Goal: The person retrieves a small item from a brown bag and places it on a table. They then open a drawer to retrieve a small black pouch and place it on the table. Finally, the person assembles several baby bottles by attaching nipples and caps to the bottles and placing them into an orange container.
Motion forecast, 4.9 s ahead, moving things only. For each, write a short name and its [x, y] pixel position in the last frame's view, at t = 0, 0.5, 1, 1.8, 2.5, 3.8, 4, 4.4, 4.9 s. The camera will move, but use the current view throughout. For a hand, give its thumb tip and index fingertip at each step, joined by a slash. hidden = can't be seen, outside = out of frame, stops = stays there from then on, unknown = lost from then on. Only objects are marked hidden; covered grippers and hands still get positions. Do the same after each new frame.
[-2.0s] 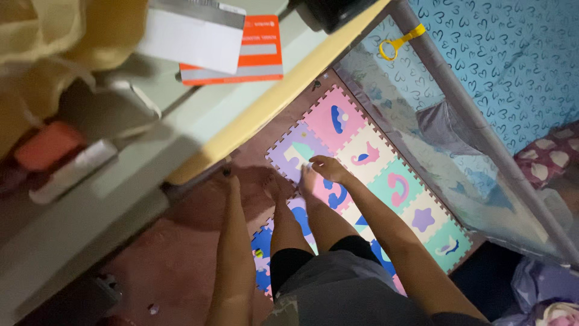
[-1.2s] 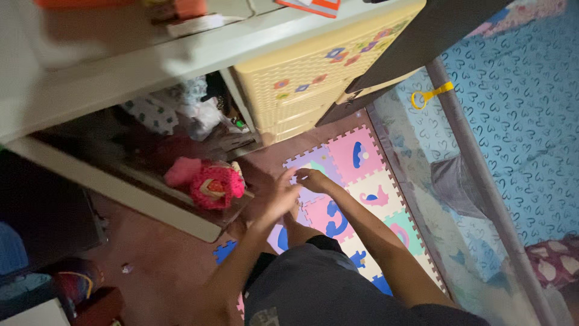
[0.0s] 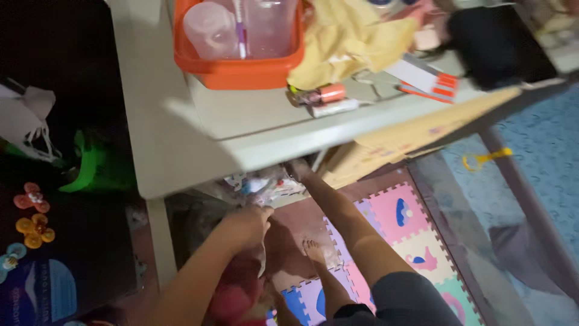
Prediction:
black zippered pouch: hidden hidden [283, 171] [469, 220] [429, 231] [375, 200] [381, 202] [384, 202] [388, 202]
white and orange cards: [425, 79] [425, 79] [425, 79] [425, 79] [425, 79] [402, 85] [414, 85] [430, 234] [444, 235]
left hand: [267, 223]/[270, 211] [264, 240]/[261, 206] [261, 210]/[257, 198] [420, 243]/[405, 240] [435, 263]/[437, 221] [372, 197]/[382, 207] [378, 207]/[380, 182] [379, 209]/[382, 169] [371, 212]/[374, 167]
right hand: [278, 157]/[278, 149] [273, 145]/[277, 139] [283, 155]/[287, 151] [502, 211]/[503, 216] [447, 222]/[444, 224] [431, 116]/[415, 91] [460, 103]/[439, 82] [451, 218]/[442, 212] [458, 221]/[449, 216]

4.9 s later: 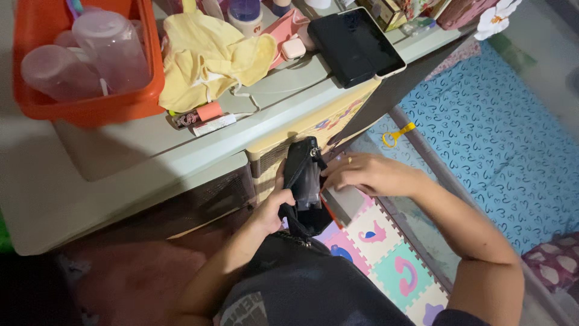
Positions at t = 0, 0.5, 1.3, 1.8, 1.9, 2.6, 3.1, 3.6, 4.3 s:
black zippered pouch: [305, 187] [299, 189] [316, 188] [315, 182] [313, 183] [305, 179] [315, 186] [316, 186] [314, 192]
white and orange cards: [342, 204] [325, 223] [340, 224] [367, 208] [367, 204] [328, 206] hidden hidden hidden
left hand: [291, 199]/[289, 159] [283, 200]/[290, 162] [317, 195]/[320, 182] [308, 198]/[293, 158] [306, 202]/[292, 157] [306, 200]/[305, 173] [307, 202]/[300, 163] [299, 204]/[306, 174] [295, 208]/[304, 179]
right hand: [348, 189]/[339, 187] [329, 213]/[320, 209] [354, 210]/[340, 207] [375, 204]/[349, 195] [377, 208]/[345, 198] [340, 188]/[323, 174] [343, 198]/[326, 193] [348, 195]/[329, 187] [349, 203]/[336, 194]

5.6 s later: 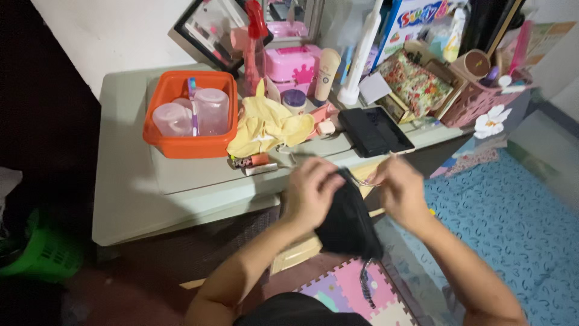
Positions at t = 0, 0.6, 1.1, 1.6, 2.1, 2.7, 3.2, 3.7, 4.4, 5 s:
black zippered pouch: [348, 220] [355, 144] [351, 130] [336, 143] [340, 151] [340, 151] hidden hidden hidden hidden
yellow cloth hat: [267, 125] [267, 125] [281, 117] [288, 75] [324, 98] [320, 133] [327, 123] stops
orange plastic container: [191, 113] [191, 113] [191, 113] [191, 113] [191, 113] [191, 113] [194, 117] [166, 97] [179, 102] [179, 102]
clear baby bottle: [212, 110] [212, 110] [212, 110] [212, 110] [212, 110] [212, 110] [190, 110] [160, 108] [178, 155] [181, 154]
left hand: [339, 174]/[331, 167] [332, 104]/[326, 89] [260, 87]/[262, 79] [238, 30]/[229, 13] [316, 121]/[316, 112] [194, 124]/[173, 93] [166, 145]/[155, 106] [153, 97]/[169, 95] [187, 184]/[175, 144] [155, 115]/[151, 85]
right hand: [383, 181]/[376, 179] [370, 164]/[380, 135] [366, 140]/[370, 126] [345, 135]/[354, 120] [368, 126]/[373, 112] [295, 120]/[296, 98] [198, 109]/[200, 80] [182, 138]/[165, 129] [218, 111]/[221, 107] [216, 98]/[226, 93]

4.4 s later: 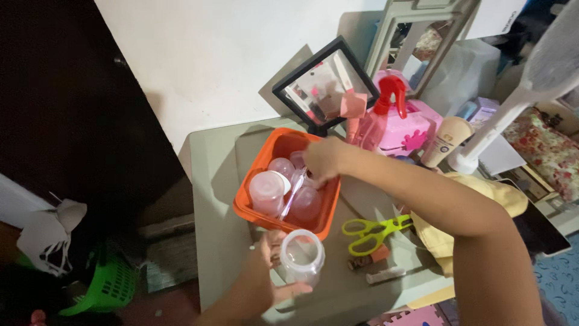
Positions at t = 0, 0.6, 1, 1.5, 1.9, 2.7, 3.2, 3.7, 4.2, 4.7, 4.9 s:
white bottle collar ring: hidden [318, 155] [283, 122] [274, 125] [283, 129] [287, 131] [304, 134] [305, 133] [304, 133] [296, 127] [271, 119]
clear bottle nipple: hidden hidden [319, 176] [313, 176] [312, 152] [322, 153] [326, 152] [326, 150] [325, 146] [326, 145] [326, 158]
left hand: [309, 293]/[288, 233] [283, 214]/[273, 170] [281, 129]/[281, 129] [269, 135]/[260, 111] [277, 139]/[271, 116] [282, 144]/[269, 121] [308, 169]/[315, 137] [303, 165]/[314, 140] [304, 163]/[310, 142] [297, 157]/[306, 133] [273, 142]/[286, 117]
right hand: [317, 175]/[318, 168] [326, 168]/[334, 160] [299, 138]/[304, 126] [313, 176]/[319, 165] [327, 155]/[322, 151] [326, 171]/[327, 158] [327, 169]/[330, 155] [324, 171]/[328, 137] [322, 173]/[326, 138] [322, 173]/[328, 137] [328, 176]/[326, 156]

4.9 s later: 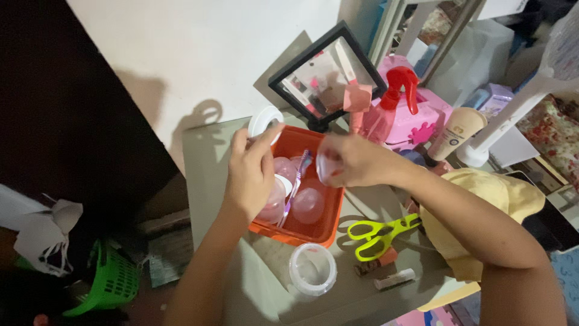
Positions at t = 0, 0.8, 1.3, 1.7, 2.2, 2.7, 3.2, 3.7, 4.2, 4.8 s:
white bottle collar ring: [266, 125] [254, 132] [261, 132] [279, 141] [280, 142] [284, 146] [282, 146] [283, 148] [284, 150] [288, 155]
clear bottle nipple: [327, 167] [304, 190] stops
clear bottle nipple: hidden [296, 150] [315, 135] [311, 145] [310, 150] [316, 155] [312, 150] [310, 150] [316, 150] [321, 155]
left hand: [270, 150]/[282, 123] [251, 138]/[239, 116] [259, 142]/[240, 116] [285, 156]/[285, 138] [288, 159]/[286, 140] [296, 167]/[291, 149] [294, 165]/[288, 150] [287, 162]/[289, 149] [294, 169]/[293, 154] [296, 169]/[295, 155]
right hand: [331, 181]/[327, 159] [294, 148]/[302, 147] [334, 134]/[316, 133] [332, 141]/[314, 141] [333, 149]/[319, 144] [335, 145]/[316, 134] [339, 146]/[320, 144] [342, 147]/[320, 151] [342, 145]/[325, 150] [343, 148]/[324, 144]

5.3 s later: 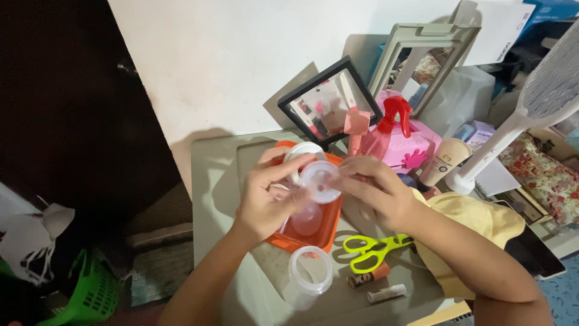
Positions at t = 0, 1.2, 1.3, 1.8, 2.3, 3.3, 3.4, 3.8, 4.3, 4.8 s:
white bottle collar ring: [305, 158] [302, 158] [303, 158] [303, 159] [302, 158] [313, 164] [313, 163] [302, 154] [323, 167] [325, 167]
clear bottle nipple: [321, 181] [321, 186] [321, 186] [322, 187] [320, 186] [356, 163] [360, 157] [357, 163] [354, 153] [343, 148]
left hand: [312, 193]/[310, 157] [303, 198]/[315, 162] [303, 198]/[315, 162] [301, 197]/[317, 164] [305, 197]/[316, 163] [313, 187]/[316, 149] [314, 186]/[306, 141] [301, 178]/[281, 132] [312, 191]/[303, 145] [315, 190]/[307, 146]
right hand: [352, 187]/[336, 179] [345, 192]/[349, 184] [345, 193]/[347, 184] [344, 193]/[345, 184] [344, 193]/[345, 185] [359, 190]/[357, 141] [378, 172]/[359, 135] [383, 154]/[346, 154] [371, 144]/[347, 144] [363, 147]/[347, 147]

